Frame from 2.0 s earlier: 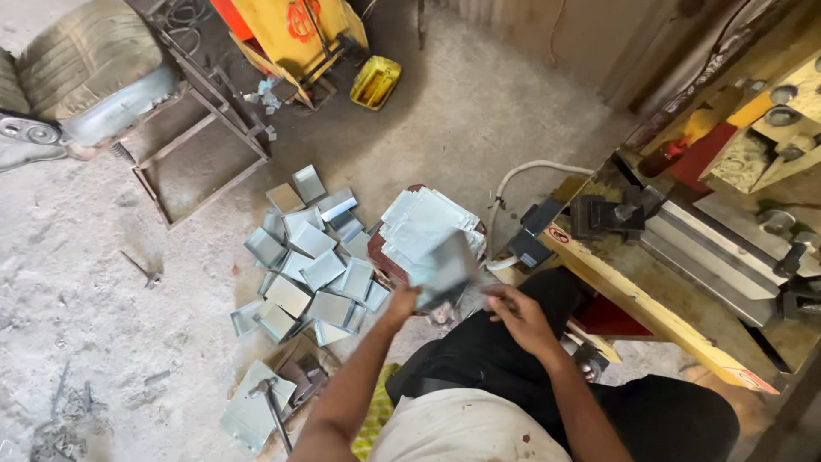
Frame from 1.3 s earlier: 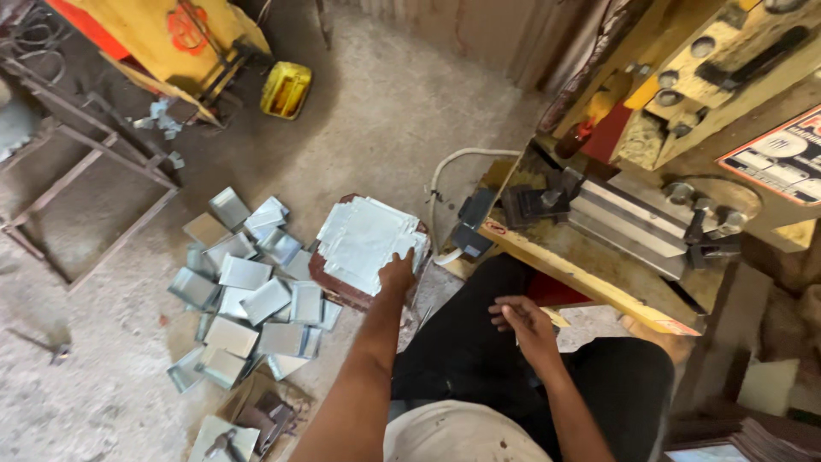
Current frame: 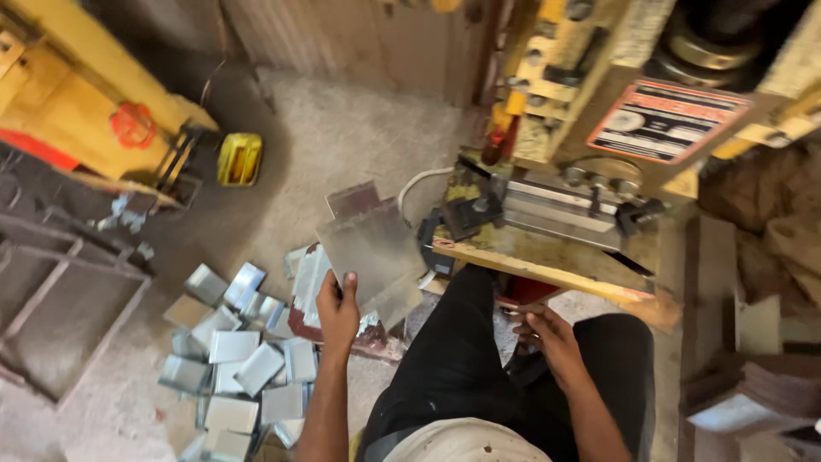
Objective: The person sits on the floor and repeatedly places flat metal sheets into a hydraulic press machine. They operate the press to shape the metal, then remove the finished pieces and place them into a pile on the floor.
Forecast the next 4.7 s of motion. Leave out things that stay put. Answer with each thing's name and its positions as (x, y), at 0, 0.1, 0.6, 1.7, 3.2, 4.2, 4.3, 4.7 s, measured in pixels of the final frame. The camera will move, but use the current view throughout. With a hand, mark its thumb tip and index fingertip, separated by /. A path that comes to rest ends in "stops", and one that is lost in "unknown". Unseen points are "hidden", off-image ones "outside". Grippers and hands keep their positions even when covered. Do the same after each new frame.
notched metal sheet: (371, 254) (404, 254) (552, 262) (562, 231) (554, 235) stops
left hand: (354, 274)/(354, 274) (373, 275)/(376, 269) (491, 267)/(493, 271) (488, 236)/(515, 243) (486, 244)/(499, 251) (509, 255)/(510, 246) (501, 255)/(503, 242) (504, 282)/(517, 280)
right hand: (531, 315)/(520, 311) (538, 319)/(524, 311) (591, 307)/(584, 287) (650, 252)/(626, 242) (618, 267)/(607, 253) (565, 283)/(559, 279) (559, 281)/(551, 277) (556, 277)/(550, 278)

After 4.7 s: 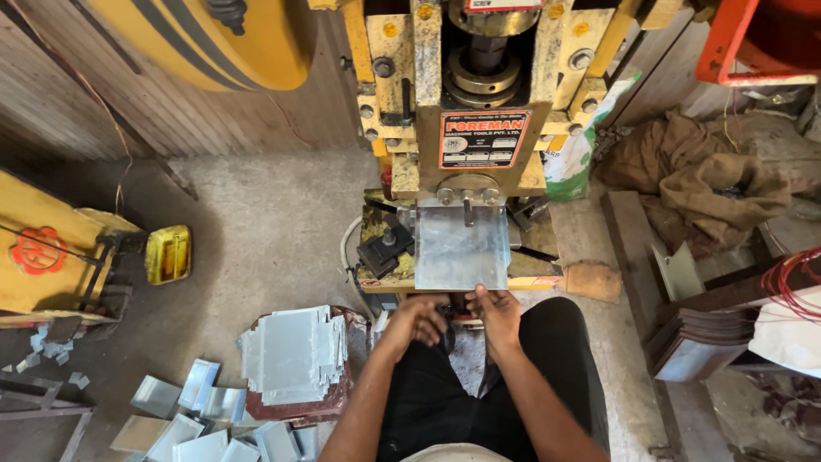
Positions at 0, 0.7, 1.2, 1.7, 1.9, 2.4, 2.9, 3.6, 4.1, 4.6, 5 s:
notched metal sheet: (462, 249) (467, 234) (470, 259) (461, 234) (467, 230) (465, 236) (467, 235) (471, 287) (314, 367) (182, 410) (182, 410)
left hand: (431, 304)/(444, 299) (475, 251)/(483, 271) (391, 263)/(427, 260) (430, 268)/(415, 239) (431, 269)/(416, 241) (429, 271)/(416, 240) (430, 266)/(406, 245) (402, 306)/(416, 309) (300, 401)/(303, 395) (336, 353)/(320, 333) (340, 335)/(334, 318)
right hand: (478, 287)/(476, 289) (525, 283)/(496, 285) (511, 266)/(517, 243) (481, 267)/(508, 239) (487, 266)/(512, 239) (486, 268)/(511, 239) (486, 266)/(514, 239) (507, 292)/(514, 277) (370, 364)/(361, 351) (405, 337)/(398, 331) (446, 334)/(440, 331)

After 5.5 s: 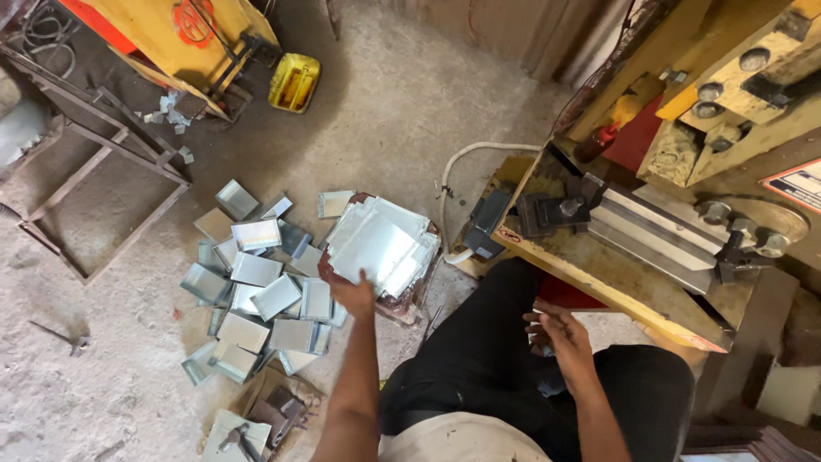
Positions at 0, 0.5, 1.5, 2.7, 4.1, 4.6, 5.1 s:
notched metal sheet: (377, 248) (406, 202) (639, 270) (701, 293) (652, 245) (683, 279) (633, 248)
left hand: (363, 268)/(346, 268) (397, 232)/(393, 232) (573, 264)/(579, 257) (593, 277)/(629, 279) (549, 234)/(571, 246) (612, 281)/(624, 283) (574, 261)/(578, 245)
right hand: (545, 315)/(536, 304) (567, 318)/(551, 307) (680, 324)/(691, 299) (693, 351)/(669, 329) (733, 316)/(693, 291) (702, 318)/(702, 303) (619, 296)/(611, 293)

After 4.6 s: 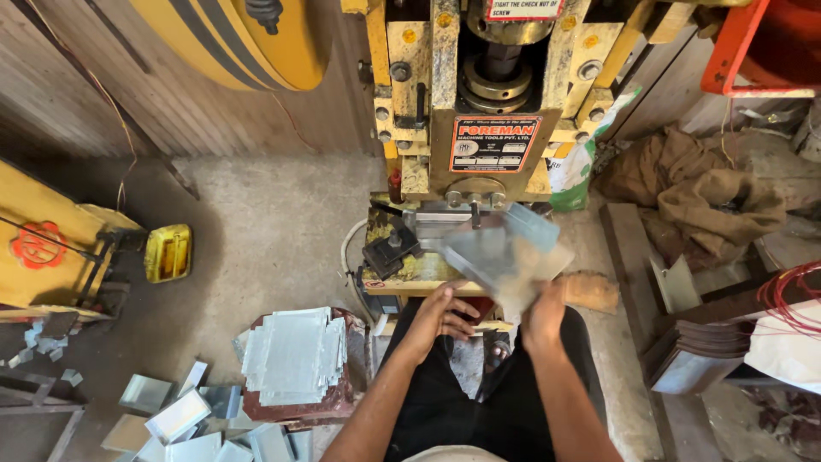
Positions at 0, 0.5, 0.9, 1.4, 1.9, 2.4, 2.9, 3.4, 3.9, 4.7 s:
notched metal sheet: (505, 257) (466, 253) (471, 251) (478, 268) (471, 245) (472, 237) (473, 240) (483, 277) (344, 350) (185, 423)
left hand: (444, 286)/(464, 282) (429, 285)/(430, 272) (456, 322)/(465, 320) (468, 283)/(476, 301) (441, 284)/(425, 253) (437, 270)/(424, 240) (443, 270)/(411, 240) (424, 295)/(437, 297) (333, 374)/(336, 378) (350, 358)/(343, 335)
right hand: (531, 278)/(529, 266) (479, 293)/(475, 294) (487, 293)/(487, 282) (555, 286)/(516, 287) (486, 285)/(517, 253) (491, 270)/(515, 242) (489, 272)/(526, 241) (530, 284)/(533, 274) (415, 357)/(408, 337) (461, 356)/(457, 345)

